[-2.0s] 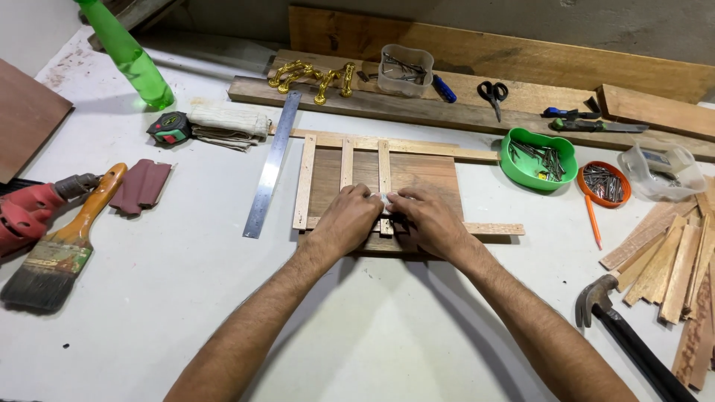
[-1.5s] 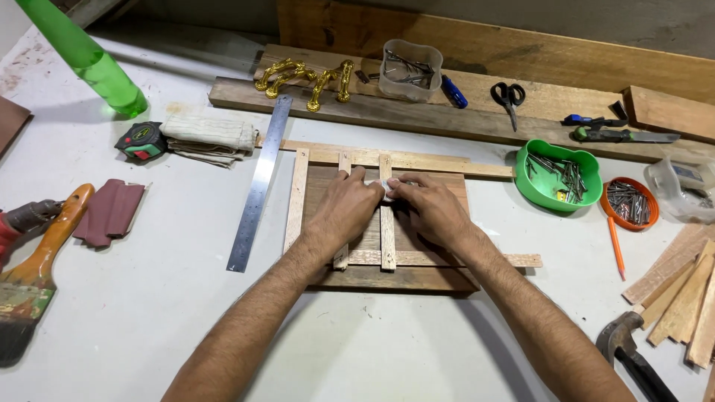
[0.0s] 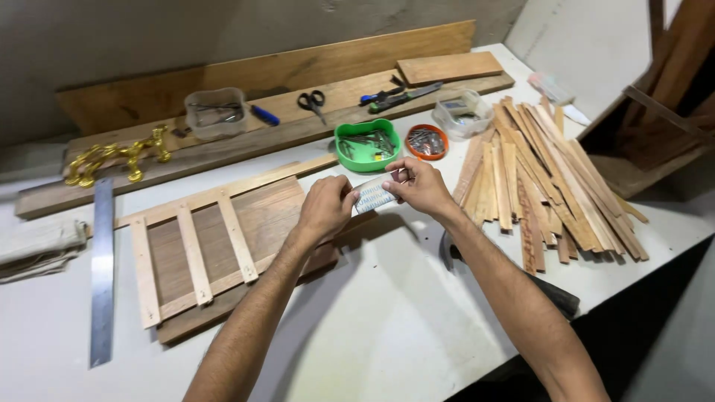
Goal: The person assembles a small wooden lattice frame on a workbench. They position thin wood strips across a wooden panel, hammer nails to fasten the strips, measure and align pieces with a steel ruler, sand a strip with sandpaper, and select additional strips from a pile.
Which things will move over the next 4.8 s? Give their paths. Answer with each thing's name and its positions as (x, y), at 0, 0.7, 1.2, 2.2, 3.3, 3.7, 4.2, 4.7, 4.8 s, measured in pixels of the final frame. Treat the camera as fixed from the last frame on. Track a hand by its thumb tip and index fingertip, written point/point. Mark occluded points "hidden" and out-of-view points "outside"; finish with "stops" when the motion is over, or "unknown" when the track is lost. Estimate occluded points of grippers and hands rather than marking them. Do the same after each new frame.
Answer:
folded sandpaper piece: (373, 194) (437, 191) (435, 190) stops
wooden lattice frame: (237, 237) (237, 237) (237, 237) (249, 229) (258, 245) (259, 249) (257, 251) (258, 256) (258, 257)
left hand: (357, 193)/(348, 196) (426, 188)/(408, 186) (382, 200)/(365, 188) (173, 257)/(123, 245) (163, 260)/(142, 261) (157, 267)/(138, 265) (169, 261)/(131, 249) (243, 275)/(236, 242) (245, 277)/(237, 244)
right hand: (385, 183)/(387, 171) (451, 177)/(456, 162) (389, 182)/(397, 173) (302, 215)/(317, 200) (318, 189)/(309, 173) (315, 183)/(309, 176) (310, 189)/(307, 175) (284, 229)/(283, 203) (285, 230)/(285, 204)

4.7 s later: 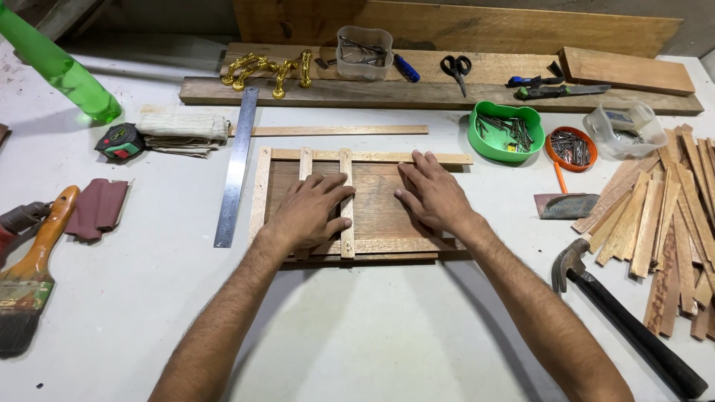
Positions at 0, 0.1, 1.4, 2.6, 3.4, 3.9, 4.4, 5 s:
wooden lattice frame: (347, 205) (347, 206) (348, 185) stops
short thin wood strip: hidden hidden hidden (641, 223) (636, 225) (669, 216) (645, 170) (426, 133)
left hand: (350, 225)/(350, 189) (351, 227)/(350, 192) (608, 186)/(609, 170) (649, 254)/(644, 211) (623, 233)/(639, 215) (651, 235)/(680, 215) (645, 173)/(655, 134) (387, 86)/(388, 79)
right hand: (398, 192)/(403, 165) (398, 194)/(404, 167) (699, 231)/(697, 217) (686, 260)/(700, 238) (674, 234)/(683, 241) (683, 227)/(668, 227) (637, 187)/(619, 177) (436, 178)/(445, 173)

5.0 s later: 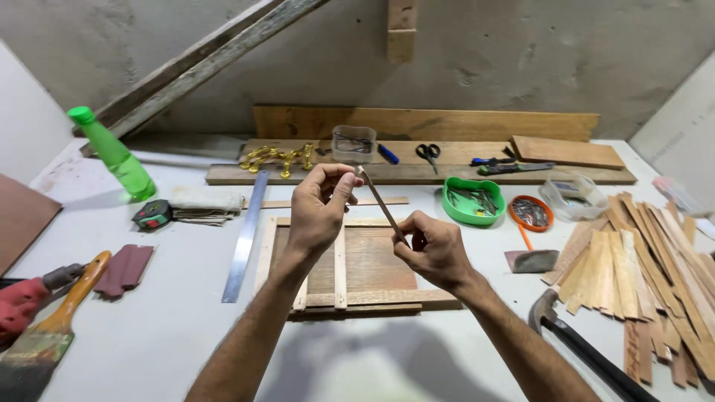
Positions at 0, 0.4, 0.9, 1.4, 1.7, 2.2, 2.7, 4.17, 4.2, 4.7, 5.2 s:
short thin wood strip: (383, 208) (306, 229) (283, 241) (288, 244) (292, 237) (413, 221) (540, 241) (664, 231) (664, 231) (664, 231) hidden
pile of thin wood strips: (637, 268) (637, 268) (637, 268) (637, 268) (637, 268) (637, 268) (637, 268) (637, 268) (637, 268) (652, 277) (633, 276)
left hand: (352, 178)/(354, 173) (273, 215)/(282, 210) (248, 230)/(247, 234) (261, 232)/(273, 239) (258, 219)/(267, 228) (364, 220)/(366, 240) (509, 236)/(503, 242) (591, 277)/(574, 254) (592, 277)/(573, 254) (601, 276)/(571, 247) (636, 289)/(631, 251)
right hand: (396, 241)/(402, 237) (338, 245)/(353, 240) (320, 258)/(339, 248) (318, 270)/(331, 256) (319, 267)/(337, 253) (410, 221)/(414, 229) (538, 237)/(535, 247) (624, 285)/(627, 279) (621, 286)/(624, 278) (611, 301)/(602, 284) outside

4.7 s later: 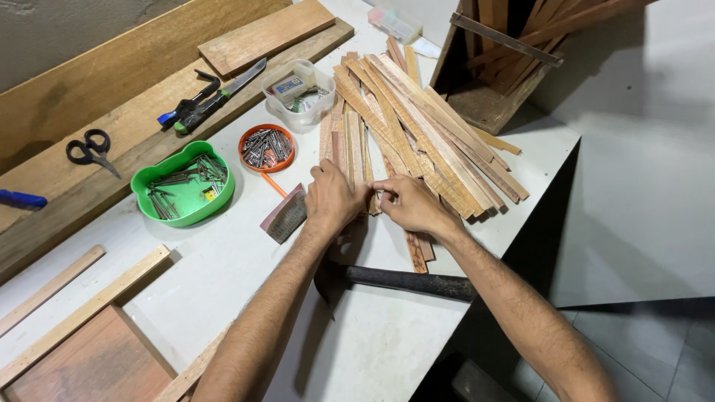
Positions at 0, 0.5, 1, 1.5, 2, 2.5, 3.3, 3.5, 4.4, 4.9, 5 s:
pile of thin wood strips: (413, 136) (399, 145) (395, 143) (395, 148) (395, 145) (401, 144) (411, 142) (409, 142) (417, 138) stops
left hand: (367, 185)/(328, 169) (397, 183)/(373, 146) (433, 199)/(429, 162) (392, 202)/(384, 178) (395, 208)/(399, 179) (377, 202)/(386, 185) (347, 187)/(335, 180) (343, 187)/(332, 182) (342, 186)/(331, 177) stops
right hand: (386, 207)/(374, 189) (480, 163)/(473, 157) (437, 200)/(448, 181) (422, 206)/(426, 181) (430, 196)/(431, 181) (451, 172)/(450, 165) (386, 208)/(380, 175) (392, 204)/(384, 182) (391, 206)/(394, 188) (380, 202)/(391, 183) (386, 197)/(398, 184)

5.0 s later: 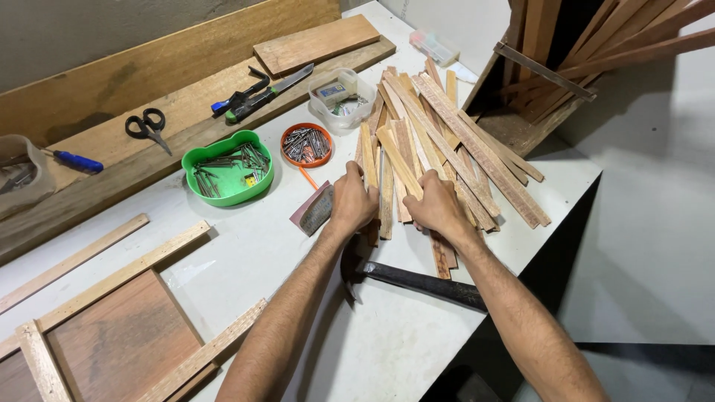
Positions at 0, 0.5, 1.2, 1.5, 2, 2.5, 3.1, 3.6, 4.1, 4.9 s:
short thin wood strip: hidden (435, 205) (248, 193) (73, 266) outside outside (99, 361) (93, 363) (98, 361) outside
pile of thin wood strips: (439, 153) (435, 157) (421, 158) stops
left hand: (371, 185)/(359, 173) (374, 193)/(372, 184) (265, 181)/(268, 180) (109, 246)/(125, 243) outside outside (124, 384)/(82, 324) (122, 394)/(88, 325) (128, 391)/(92, 324) (17, 401)/outside
right hand: (411, 200)/(423, 189) (428, 197)/(445, 192) (308, 237)/(298, 202) (181, 276)/(185, 278) outside (8, 372)/(22, 368) (107, 348)/(127, 340) (102, 349)/(122, 343) (107, 347)/(124, 340) (19, 375)/(20, 367)

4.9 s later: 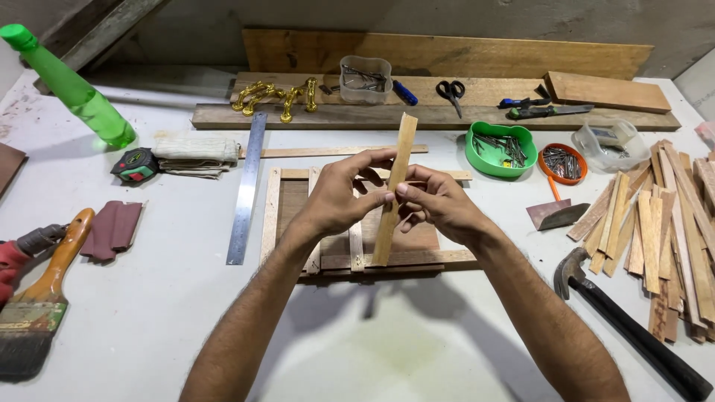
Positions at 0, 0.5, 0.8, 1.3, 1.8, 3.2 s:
short thin wood strip: (394, 190) (397, 215) (391, 216) (389, 215) (390, 219) (363, 231)
left hand: (394, 199)/(395, 152) (386, 253)/(386, 197) (384, 254)/(383, 195) (384, 252)/(382, 193) (386, 253)/(381, 196) (235, 181)/(219, 174)
right hand: (404, 186)/(390, 183) (398, 208)/(402, 207) (393, 209)/(396, 208) (391, 212)/(392, 208) (393, 212)/(394, 211) (292, 187)/(299, 184)

